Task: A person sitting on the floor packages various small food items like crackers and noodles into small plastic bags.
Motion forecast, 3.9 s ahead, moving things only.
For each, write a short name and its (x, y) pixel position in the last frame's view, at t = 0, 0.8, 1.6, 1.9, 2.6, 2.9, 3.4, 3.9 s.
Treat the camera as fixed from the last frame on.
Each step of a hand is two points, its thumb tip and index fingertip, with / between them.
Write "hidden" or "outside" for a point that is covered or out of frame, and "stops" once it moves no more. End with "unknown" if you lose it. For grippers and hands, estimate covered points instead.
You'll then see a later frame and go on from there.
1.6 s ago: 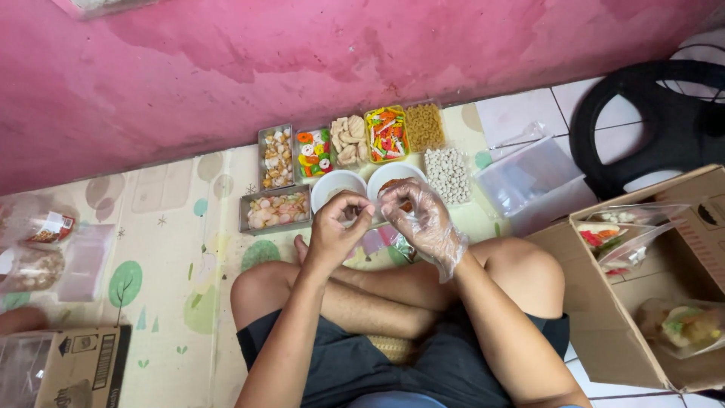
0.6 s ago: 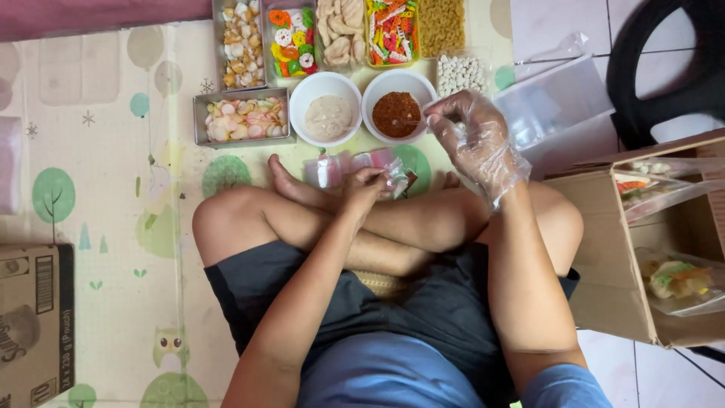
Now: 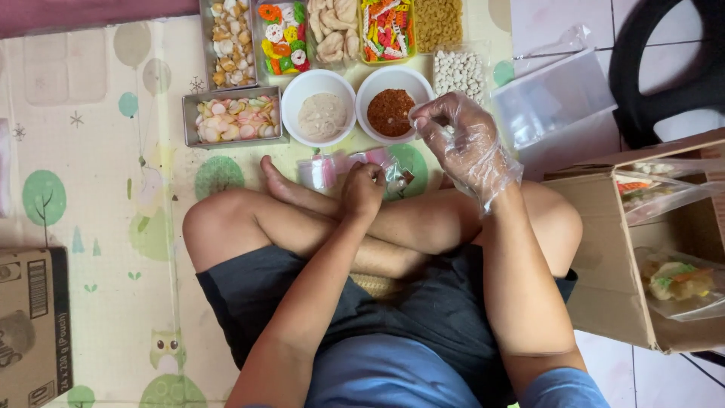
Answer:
small zip bag of white powder: (392, 177) (400, 177) (377, 175) (374, 167) (371, 165) (369, 162) stops
left hand: (382, 173)/(382, 172) (392, 179)/(390, 178) (371, 180)/(368, 178) (365, 172)/(363, 168) (360, 159)/(360, 153) (357, 151)/(353, 134) stops
right hand: (420, 115)/(414, 112) (427, 112)/(417, 113) (387, 166)/(383, 159) (390, 150)/(385, 148) (377, 150)/(379, 146) (379, 145)/(379, 137) stops

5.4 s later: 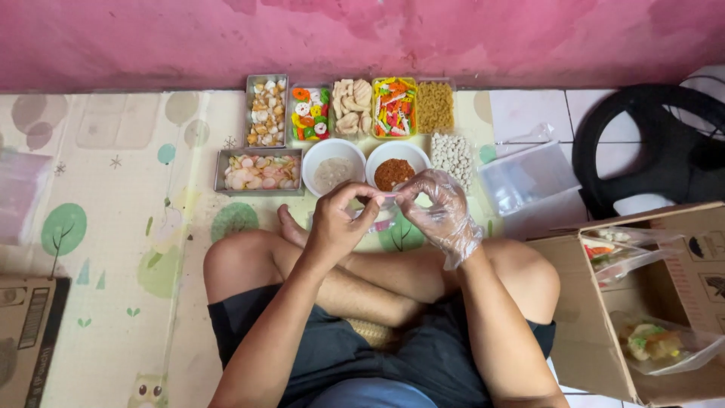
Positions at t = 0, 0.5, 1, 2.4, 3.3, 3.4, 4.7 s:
small zip bag of white powder: (386, 207) (387, 207) (383, 208) (354, 211) (366, 205) (369, 206) (422, 223)
left hand: (376, 199)/(379, 193) (384, 201)/(387, 195) (376, 206)/(372, 203) (353, 208)/(353, 206) (357, 201)/(355, 197) (360, 202)/(358, 200) (417, 218)/(415, 216)
right hand: (398, 195)/(398, 196) (398, 190)/(400, 196) (400, 205)/(400, 210) (360, 202)/(357, 205) (381, 203)/(376, 204) (383, 201)/(380, 204) (453, 167)/(456, 166)

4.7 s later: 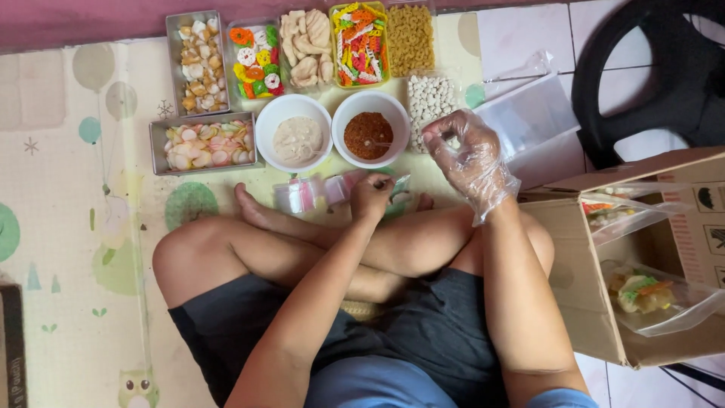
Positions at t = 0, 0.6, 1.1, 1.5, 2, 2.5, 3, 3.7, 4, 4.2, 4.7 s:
small zip bag of white powder: (399, 186) (416, 175) (415, 173) (421, 169) stops
left hand: (393, 180)/(391, 178) (407, 171)/(406, 167) (415, 171)/(409, 160) (416, 191)/(409, 183) (393, 247)/(375, 233) (380, 304)/(356, 256) (373, 348)/(368, 307) (174, 231)/(168, 228) (207, 215)/(195, 206) (268, 206)/(266, 203) (293, 196)/(299, 182)
right hand: (423, 134)/(428, 132) (421, 132)/(425, 128) (419, 130)/(421, 128) (421, 127)/(426, 122) (425, 139)/(428, 138) (412, 176)/(414, 171) (427, 161)/(430, 159) (450, 101)/(453, 98) (440, 103)/(447, 103) (432, 115)/(437, 118) (427, 106)/(431, 110)

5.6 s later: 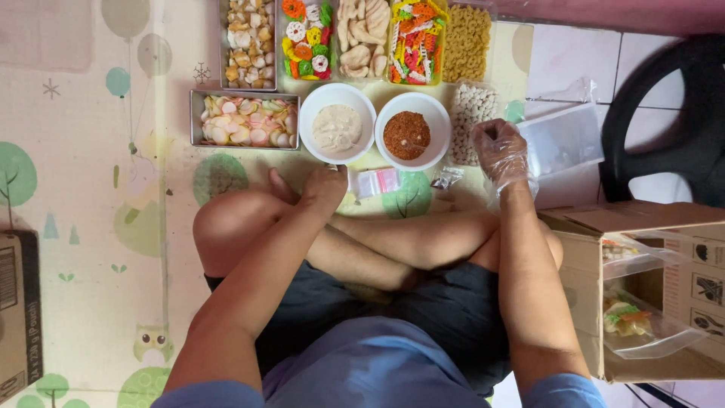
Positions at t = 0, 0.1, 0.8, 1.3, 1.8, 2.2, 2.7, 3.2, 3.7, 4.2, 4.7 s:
left hand: (333, 179)/(335, 168) (332, 181)/(335, 168) (278, 172)/(271, 172) (284, 189)/(271, 176) (287, 187)/(274, 173) (280, 175)/(260, 172) (331, 198)/(323, 187) (332, 179)/(330, 170) (336, 179)/(337, 175) (336, 184)/(339, 175) (338, 188)/(340, 187)
right hand: (473, 129)/(475, 130) (480, 126)/(482, 127) (512, 125)/(513, 127) (515, 139)/(511, 141) (498, 146)/(498, 146) (542, 137)/(549, 135) (553, 131)/(551, 133) (507, 144)/(505, 147) (498, 148)/(497, 151) (489, 151)/(491, 153) (486, 150)/(488, 151)

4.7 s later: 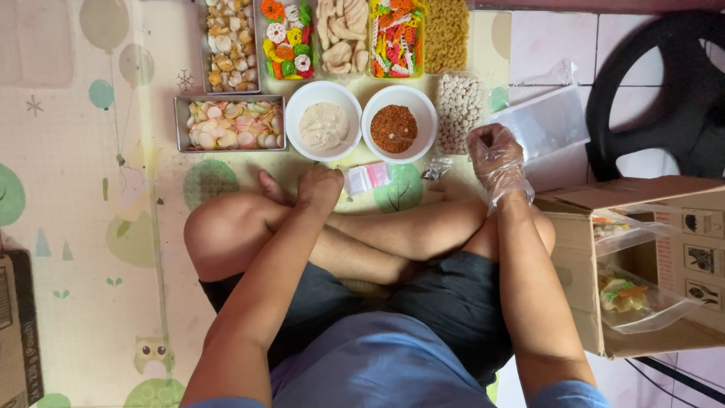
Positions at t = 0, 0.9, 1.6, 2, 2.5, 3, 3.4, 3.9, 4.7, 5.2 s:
small empty clear zip bag: hidden (343, 177) (345, 177) (357, 190) (364, 182) (359, 180) (365, 184) (362, 187) (355, 194) (357, 191)
left hand: (327, 183)/(330, 183) (344, 186)/(346, 189) (339, 170)/(345, 148) (347, 180)/(343, 157) (354, 181)/(352, 176) (363, 169)/(362, 175) (358, 179)/(358, 172) stops
right hand: (470, 134)/(473, 136) (462, 141)/(463, 142) (443, 154)/(440, 150) (367, 185)/(369, 182) (369, 173)/(377, 165) (356, 190)/(358, 186) (362, 168)/(362, 167) (368, 174)/(371, 166) (359, 175)/(365, 172) (363, 178)/(366, 177)

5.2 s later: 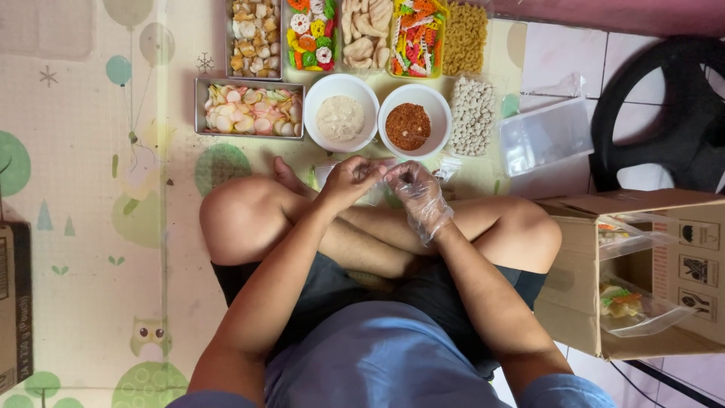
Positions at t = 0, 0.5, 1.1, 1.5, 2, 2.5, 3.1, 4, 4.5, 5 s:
left hand: (383, 170)/(376, 166) (379, 170)/(377, 172) (382, 176)/(381, 169) (378, 176)/(380, 170) (376, 177)/(380, 170) (377, 173)/(380, 167) (377, 178)/(374, 176) (375, 159)/(376, 163) (388, 177)/(388, 175) (392, 187)/(390, 162)
right hand: (387, 171)/(390, 170) (381, 175)/(382, 168) (379, 174)/(383, 171) (385, 173)/(389, 173) (380, 177)/(384, 172) (382, 174)/(385, 176) (378, 182)/(381, 179) (381, 180)/(379, 176) (377, 190)/(375, 185) (388, 197)/(375, 181)

